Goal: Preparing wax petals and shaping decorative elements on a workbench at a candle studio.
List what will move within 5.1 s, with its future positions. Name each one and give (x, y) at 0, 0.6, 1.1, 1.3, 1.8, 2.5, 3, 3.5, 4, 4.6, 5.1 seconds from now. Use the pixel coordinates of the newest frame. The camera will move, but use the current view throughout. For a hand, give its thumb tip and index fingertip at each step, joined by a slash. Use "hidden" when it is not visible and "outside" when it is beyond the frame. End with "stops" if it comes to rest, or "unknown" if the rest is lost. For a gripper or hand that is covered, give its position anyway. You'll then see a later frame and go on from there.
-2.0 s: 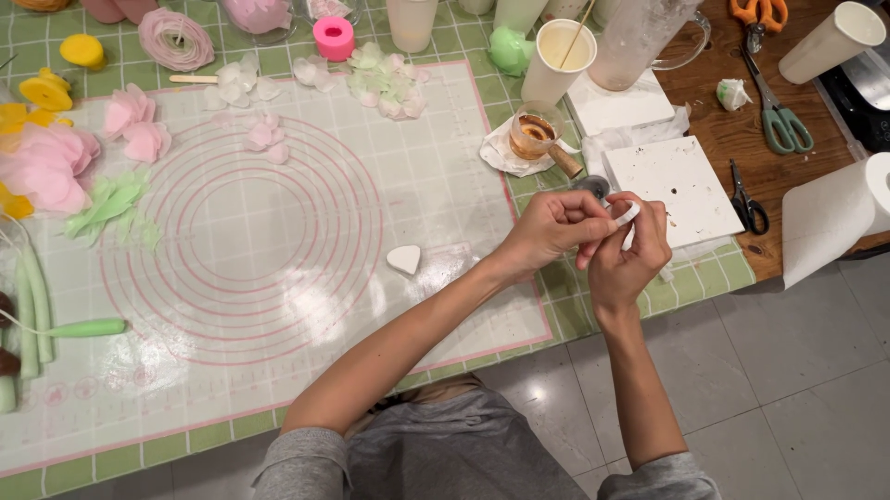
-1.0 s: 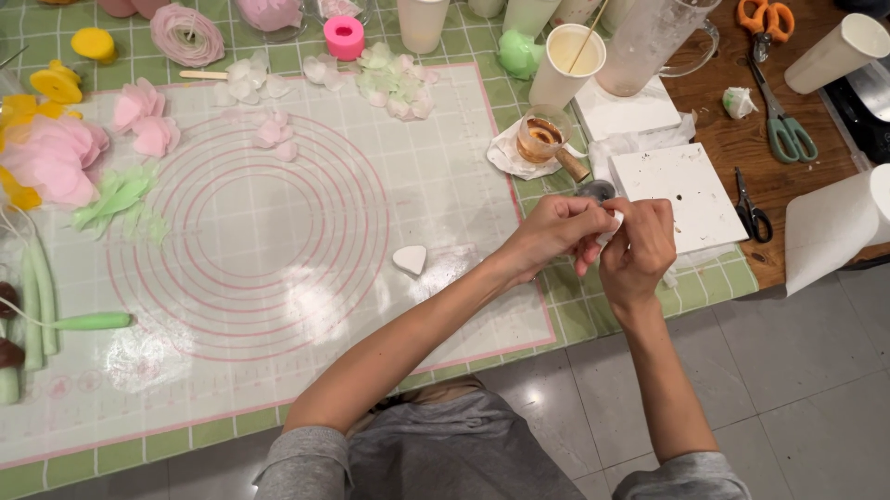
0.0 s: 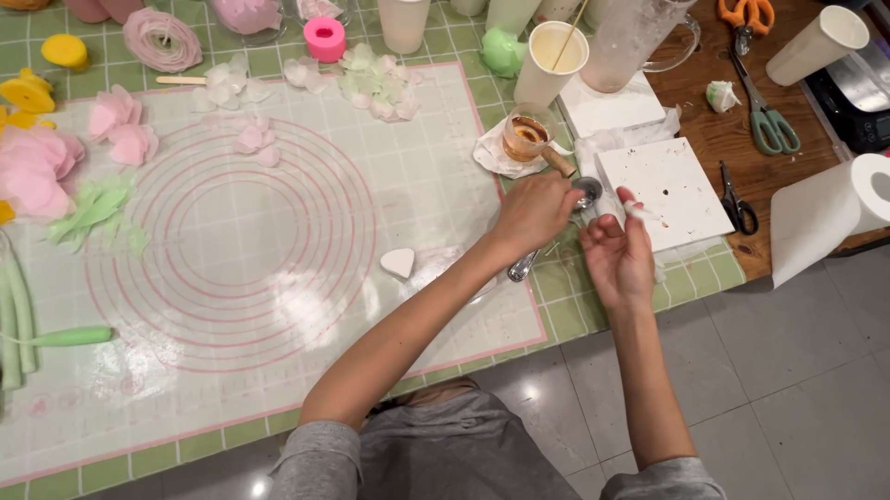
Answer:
white petal-shaped cutter: (640, 211) (621, 212) (593, 182) (594, 178) (582, 191) (597, 192) (602, 187) (597, 184) stops
left hand: (580, 192)/(565, 204) (598, 199)/(596, 193) (581, 181)/(583, 168) (578, 177)/(583, 163) (589, 180)/(587, 167) (582, 198)/(593, 197) (588, 194)/(597, 195) (583, 195)/(592, 193) (567, 168)/(579, 186) (579, 204)/(590, 198) (579, 201)/(586, 204)
right hand: (638, 210)/(622, 191) (620, 201)/(619, 178) (613, 198)/(607, 191) (616, 194)/(614, 197) (567, 216)/(590, 168) (582, 208)/(602, 179) (584, 205)/(612, 176) (581, 202)/(608, 172) (578, 205)/(608, 166) (579, 212)/(614, 166) (583, 208)/(613, 172)

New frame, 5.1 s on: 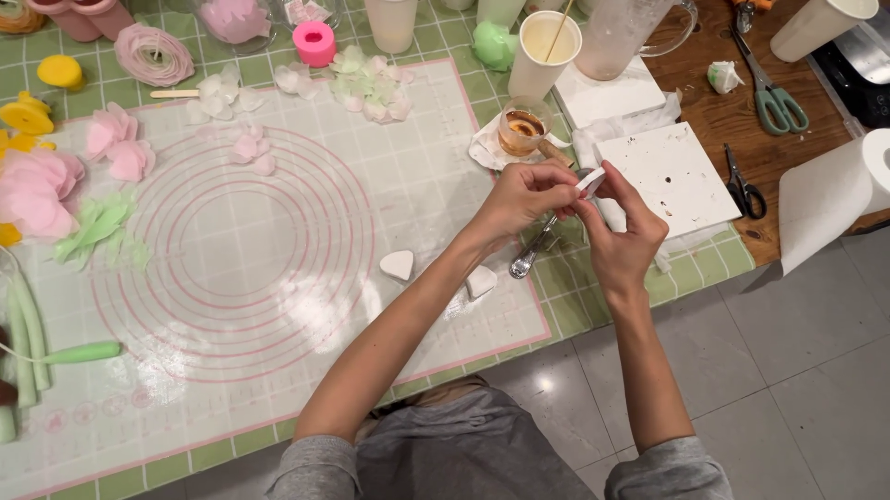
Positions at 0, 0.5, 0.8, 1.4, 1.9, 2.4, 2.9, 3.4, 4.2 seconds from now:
white petal-shaped cutter: (590, 179) (588, 181) (587, 182) (583, 188) (591, 181) (590, 185) (583, 188) (574, 195) (597, 202)
right hand: (578, 198)/(606, 160) (577, 202)/(605, 165) (575, 201)/(604, 168) (574, 208)/(592, 178) (578, 202)/(643, 134) (596, 187)/(596, 169) (592, 194)/(587, 172) (600, 204)/(576, 180) (602, 193)/(601, 178)

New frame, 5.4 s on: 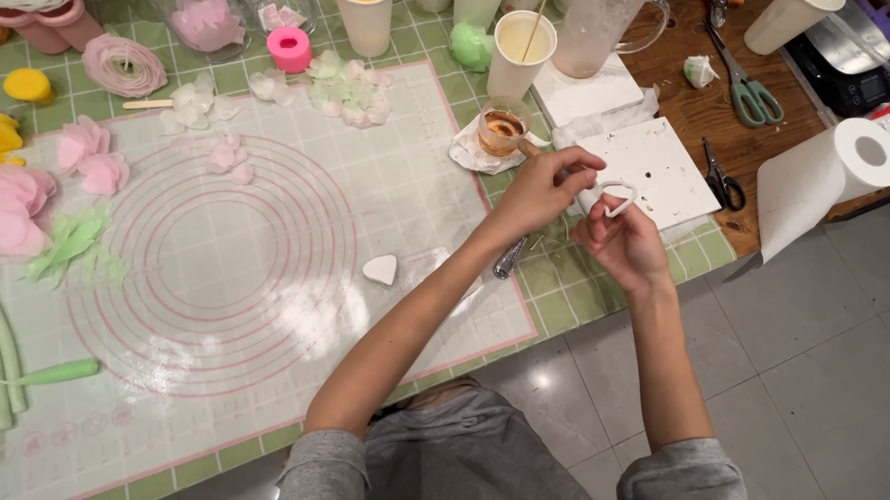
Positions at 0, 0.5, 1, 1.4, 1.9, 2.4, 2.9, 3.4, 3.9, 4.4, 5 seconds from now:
white petal-shaped cutter: (616, 199) (581, 188) (577, 191) (569, 197) (603, 190) (521, 240) (461, 287) (279, 279) hidden hidden hidden
white petal-shaped mold half: (380, 269) (380, 269) (380, 269) (380, 269) (380, 269) (372, 265) (365, 260) (264, 293) hidden hidden hidden
white petal-shaped mold half: (465, 287) (465, 287) (465, 287) (465, 287) (465, 287) (465, 287) (482, 286) (305, 268) hidden hidden hidden
left hand: (591, 175)/(596, 170) (572, 174)/(572, 172) (557, 173)/(571, 178) (559, 186)/(567, 193) (528, 208)/(549, 169) (423, 257)/(434, 238) (366, 262)/(378, 240) (241, 261)/(266, 240) outside outside outside
right hand: (614, 194)/(596, 218) (598, 195)/(585, 167) (588, 198)/(589, 170) (577, 206)/(579, 178) (607, 199)/(611, 174) (527, 255)/(524, 230) (456, 309)/(444, 277) (261, 320)/(237, 271) (60, 359)/(48, 337) (89, 372)/(95, 373) (93, 375)/(105, 379)

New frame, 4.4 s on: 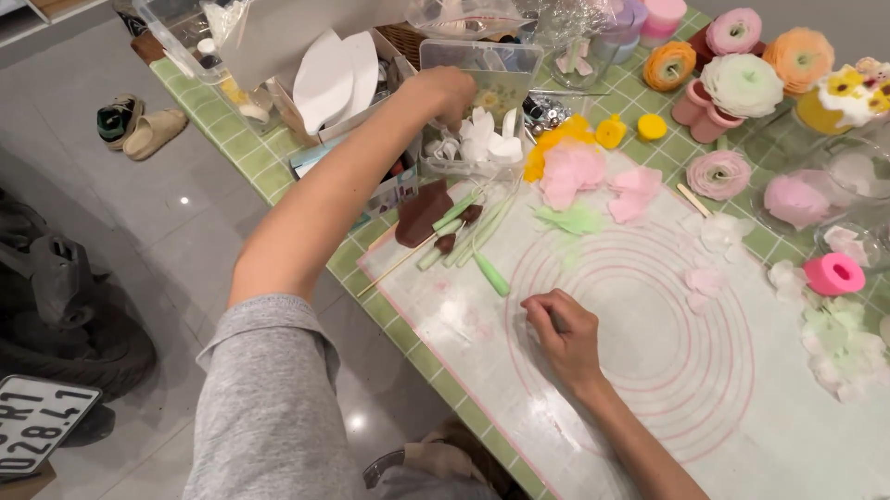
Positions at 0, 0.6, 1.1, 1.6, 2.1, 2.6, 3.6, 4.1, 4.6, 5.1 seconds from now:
left hand: (449, 133)/(449, 117) (448, 117)/(457, 111) (466, 127)/(470, 116) (452, 120)/(452, 107) (463, 117)/(463, 125) (476, 97)/(494, 81) (445, 159)/(443, 153) (441, 149)/(447, 149) (441, 137)/(443, 138) (440, 145)/(441, 148)

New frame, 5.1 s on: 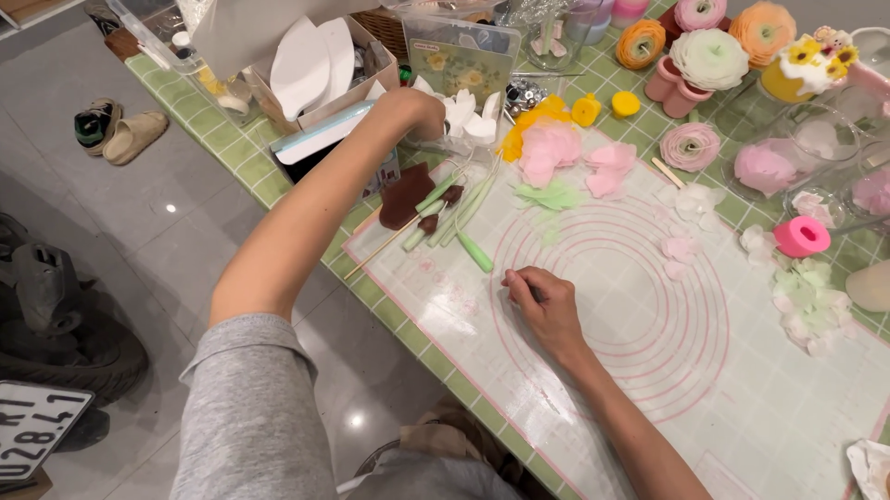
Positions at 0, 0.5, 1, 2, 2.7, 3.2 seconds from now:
left hand: (418, 129)/(421, 131) (411, 130)/(414, 134) (422, 142)/(417, 145) (426, 132)/(428, 103) (431, 93)/(435, 82) (431, 98)/(434, 92)
right hand: (510, 275)/(505, 283) (510, 276)/(505, 283) (507, 280)/(503, 286) (571, 252)/(536, 264) stops

